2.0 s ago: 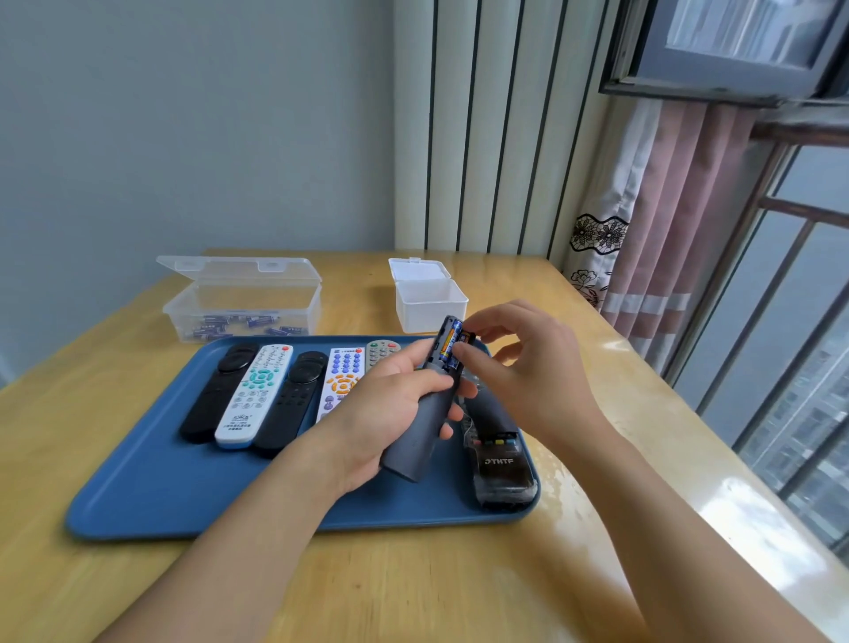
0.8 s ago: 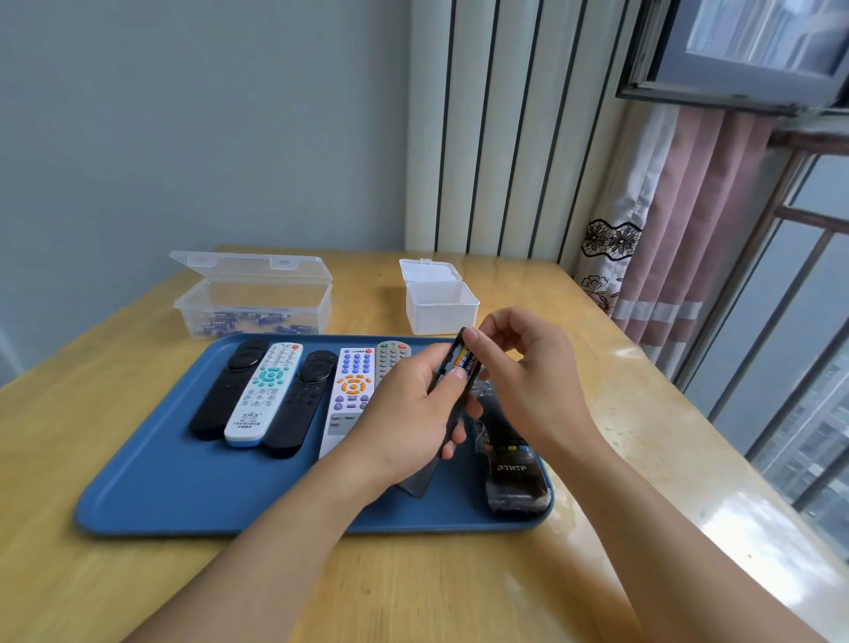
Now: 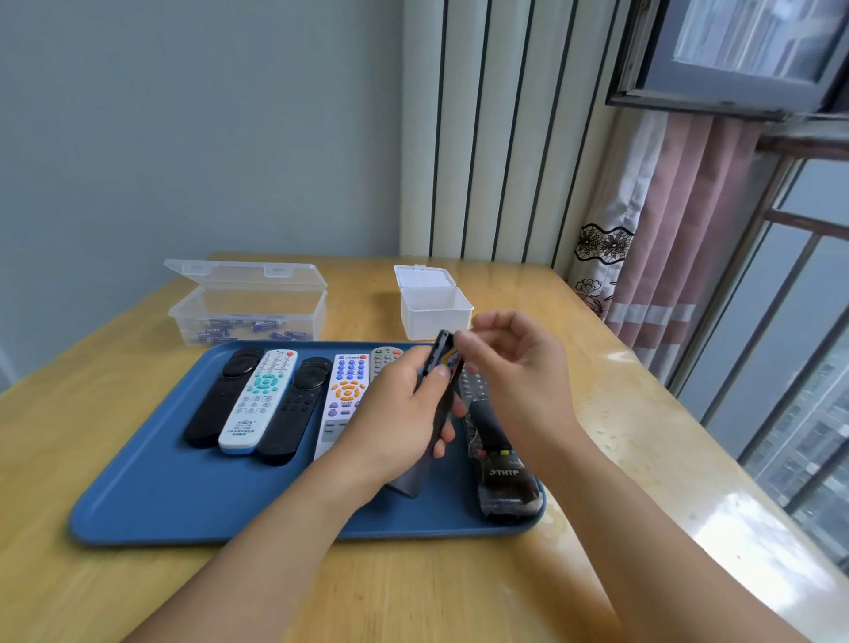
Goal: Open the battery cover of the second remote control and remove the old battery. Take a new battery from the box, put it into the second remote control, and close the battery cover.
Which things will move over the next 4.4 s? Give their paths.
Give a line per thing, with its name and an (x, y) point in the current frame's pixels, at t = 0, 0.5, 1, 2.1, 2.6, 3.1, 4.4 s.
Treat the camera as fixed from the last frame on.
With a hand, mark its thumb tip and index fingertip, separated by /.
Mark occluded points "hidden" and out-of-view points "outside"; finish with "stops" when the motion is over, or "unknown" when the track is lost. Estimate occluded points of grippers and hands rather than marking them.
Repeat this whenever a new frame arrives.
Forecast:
slim dark gray remote control: (427, 414) (427, 402) (423, 410) (408, 408) (345, 375) (308, 360) (176, 375)
blue and gold battery: (450, 355) (521, 343) hidden hidden (465, 303) hidden hidden
blue and gold battery: (455, 357) (454, 352) (454, 368) hidden (442, 299) hidden hidden
left hand: (443, 364)/(462, 371) (465, 396)/(471, 361) (441, 405)/(469, 378) (440, 394)/(454, 376) (368, 356)/(374, 346) (323, 338)/(327, 335) (186, 341)/(187, 339)
right hand: (463, 333)/(474, 329) (464, 361)/(470, 326) (452, 389)/(491, 386) (435, 363)/(446, 372) (460, 299)/(436, 299) (417, 265)/(397, 267) (276, 331)/(270, 316)

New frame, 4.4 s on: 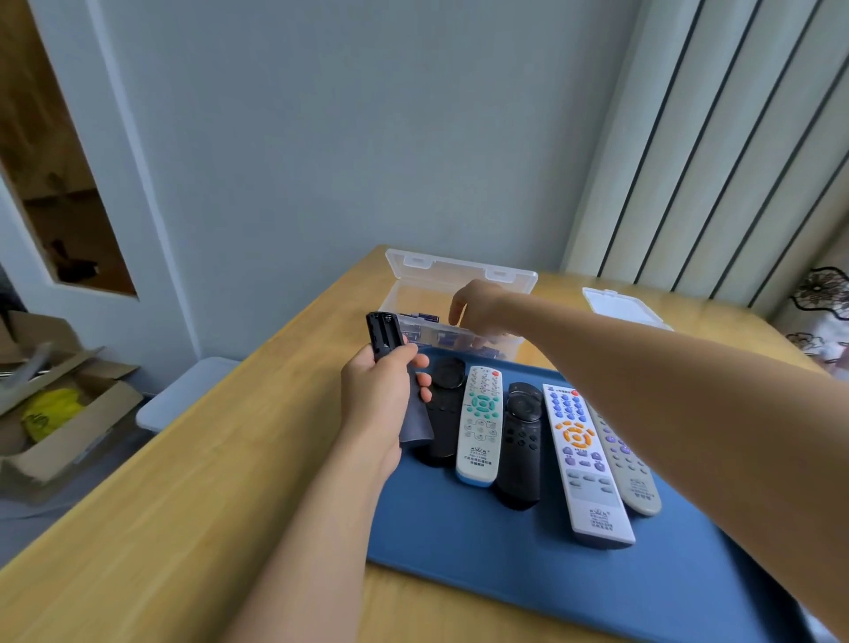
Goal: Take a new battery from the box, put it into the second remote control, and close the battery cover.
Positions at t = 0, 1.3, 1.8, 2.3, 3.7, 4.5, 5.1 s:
slim dark gray remote control: (401, 379) (390, 370) (394, 360) (398, 367) (401, 368) (510, 389) (737, 500)
purple battery: hidden hidden hidden hidden hidden (560, 325) (770, 423)
purple battery: hidden hidden hidden hidden hidden (577, 307) (820, 403)
left hand: (413, 346)/(415, 344) (403, 337)/(398, 337) (417, 330)/(418, 318) (424, 339)/(420, 323) (423, 337)/(421, 321) (539, 357)/(548, 351) (750, 430)/(802, 473)
right hand: (466, 342)/(458, 324) (487, 336)/(471, 329) (491, 326)/(481, 310) (497, 335)/(492, 337) (497, 334)/(498, 331) (562, 315)/(543, 309) (793, 406)/(814, 419)

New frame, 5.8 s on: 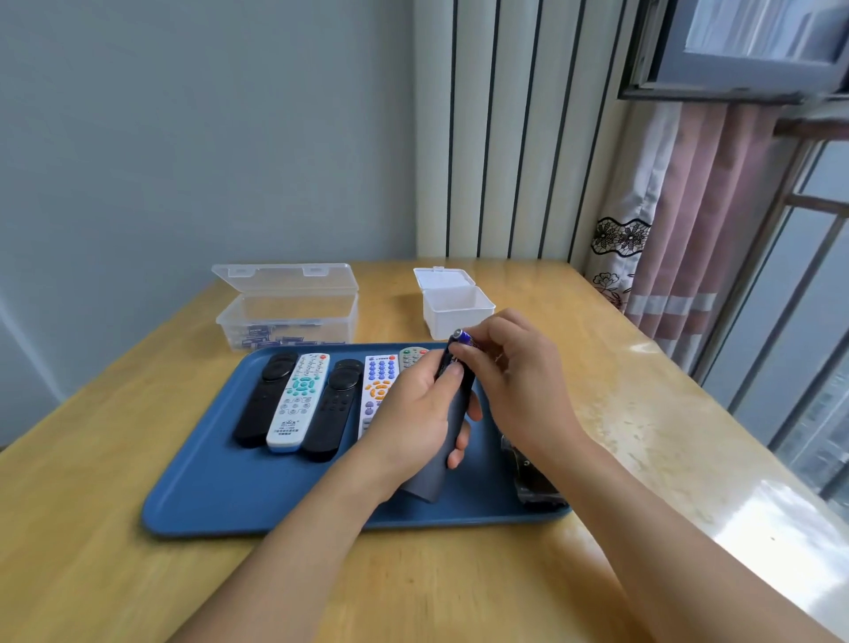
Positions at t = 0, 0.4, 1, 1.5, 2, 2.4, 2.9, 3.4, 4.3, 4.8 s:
slim dark gray remote control: (444, 418) (424, 414) (423, 426) (423, 425) (415, 403) (433, 413) (439, 420) (445, 439) stops
dark gray battery cover: hidden hidden hidden hidden hidden hidden hidden (529, 420) (482, 358) (471, 369)
purple battery: (447, 340) (429, 339) hidden hidden (408, 341) (433, 345) (446, 351) (452, 372) (463, 388) hidden
purple battery: (462, 337) (447, 335) (467, 343) (459, 345) (422, 354) (445, 351) (459, 353) (466, 375) (474, 392) hidden
left hand: (459, 361)/(472, 383) (442, 339)/(452, 374) (442, 327)/(464, 393) (429, 327)/(457, 392) (392, 314)/(453, 365) (427, 342)/(458, 378) (455, 352)/(466, 387) (465, 375)/(473, 396) (460, 366)/(496, 384) (452, 362)/(487, 393)
right hand: (461, 344)/(466, 358) (456, 336)/(431, 343) (481, 326)/(469, 317) (473, 331)/(472, 320) (431, 382)/(429, 369) (434, 378)/(442, 335) (452, 365)/(448, 339) (509, 416)/(542, 403) (488, 344)/(482, 346) (464, 368)/(464, 354)

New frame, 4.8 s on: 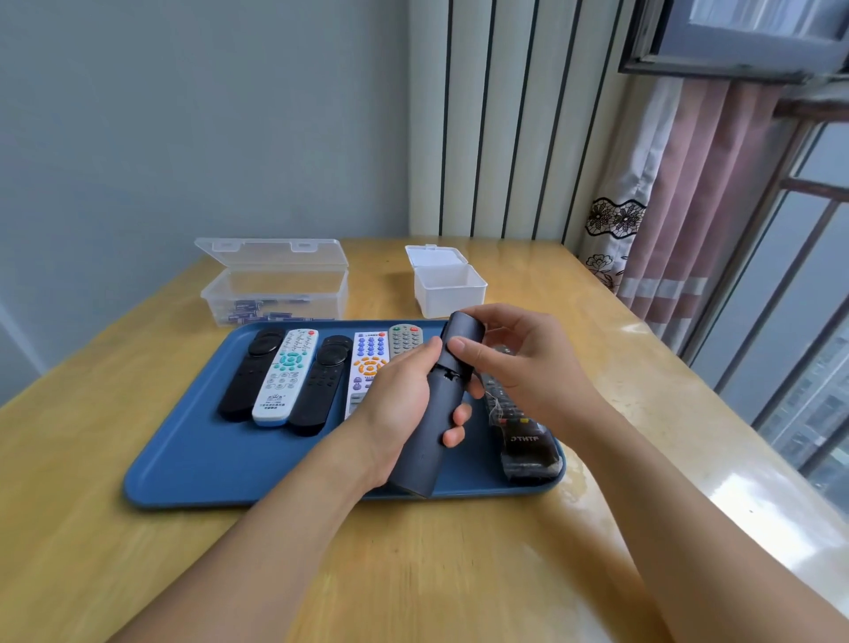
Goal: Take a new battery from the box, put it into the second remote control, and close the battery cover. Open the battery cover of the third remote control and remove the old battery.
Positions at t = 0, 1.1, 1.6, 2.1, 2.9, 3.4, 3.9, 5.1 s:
slim dark gray remote control: (436, 410) (422, 410) (466, 328) (446, 387) (458, 414) stops
dark gray battery cover: (460, 342) (440, 352) hidden hidden hidden hidden hidden hidden
rounded remote with gray face and black back: (405, 339) (405, 339) (405, 339) (405, 339) (412, 335) (438, 375) (432, 376) (431, 372)
black battery cover with white label: hidden hidden hidden hidden hidden (468, 341) (461, 348) (512, 388)
left hand: (441, 336)/(477, 368) (412, 313)/(472, 365) (419, 349)/(413, 327) (408, 372)/(405, 361) (374, 373)/(379, 346) (418, 319)/(466, 360) (440, 402)/(462, 335) (434, 350)/(453, 338)
right hand: (453, 343)/(454, 329) (436, 352)/(431, 338) (460, 338)/(470, 330) (440, 438)/(455, 409) (447, 342)/(454, 357) (479, 308)/(474, 333) (440, 377)/(460, 302) (492, 402)/(480, 390)

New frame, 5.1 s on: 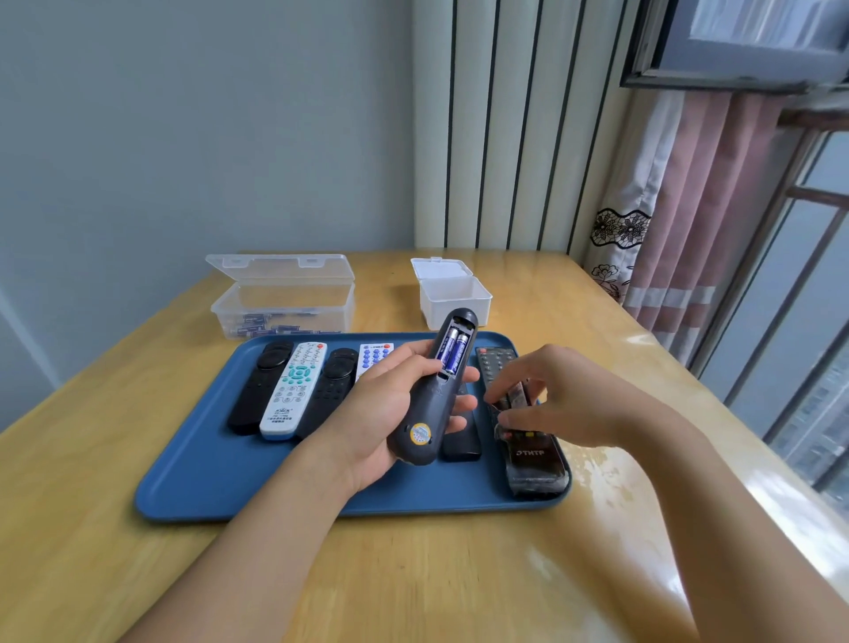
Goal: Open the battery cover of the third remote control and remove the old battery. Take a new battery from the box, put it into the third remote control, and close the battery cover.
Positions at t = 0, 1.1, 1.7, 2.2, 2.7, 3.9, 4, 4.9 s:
rounded remote with gray face and black back: (436, 386) (456, 396) (448, 394) (444, 396) (448, 401) (353, 358) (347, 355) (205, 356)
black battery cover with white label: (517, 402) (501, 410) stops
blue and silver battery: (447, 350) (472, 352) (466, 346) hidden hidden (472, 280) (464, 284) hidden
blue and silver battery: (458, 353) hidden (466, 360) (464, 361) (467, 378) (449, 278) (439, 296) hidden
left hand: (439, 364)/(458, 351) (473, 374)/(480, 343) (463, 368)/(469, 342) (444, 342)/(485, 361) (445, 356)/(472, 357) (345, 313)/(380, 332) (340, 309)/(369, 328) (166, 322)/(199, 325)
right hand: (498, 416)/(486, 404) (479, 340)/(478, 346) (475, 330)/(496, 329) (471, 375)/(475, 350) (471, 391)/(466, 378) (439, 267)/(444, 287) (427, 265)/(439, 287) (292, 320)/(295, 329)

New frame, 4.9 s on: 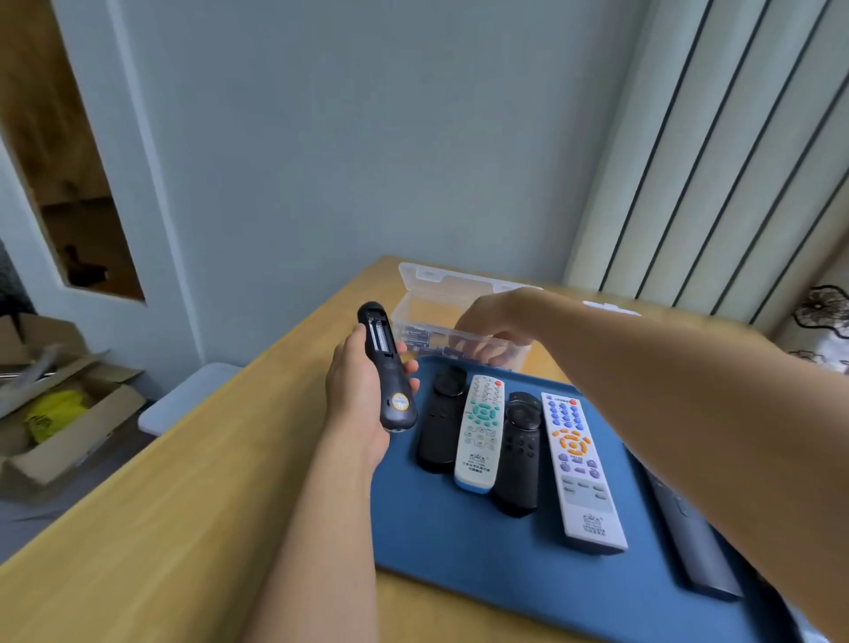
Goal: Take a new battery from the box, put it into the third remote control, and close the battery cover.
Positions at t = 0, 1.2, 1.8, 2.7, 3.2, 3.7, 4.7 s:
rounded remote with gray face and black back: (386, 367) (441, 367) (692, 485) (713, 503) (698, 503) (682, 504) (653, 474)
purple battery: hidden (470, 307) (780, 440) (748, 458) (716, 463) (687, 467) (646, 420)
purple battery: hidden (480, 306) (836, 441) (800, 503) (797, 478) (807, 494) (679, 437)
left hand: (367, 327)/(388, 335) (430, 321)/(449, 333) (693, 435)/(731, 437) (717, 450)/(769, 437) (719, 440)/(722, 439) (712, 420)/(722, 449) (656, 407)/(659, 426)
right hand: (461, 344)/(458, 354) (472, 325)/(466, 306) (791, 428)/(808, 423) (759, 439)/(778, 438) (726, 435)/(715, 426) (828, 403)/(757, 427) (691, 465)/(680, 456)

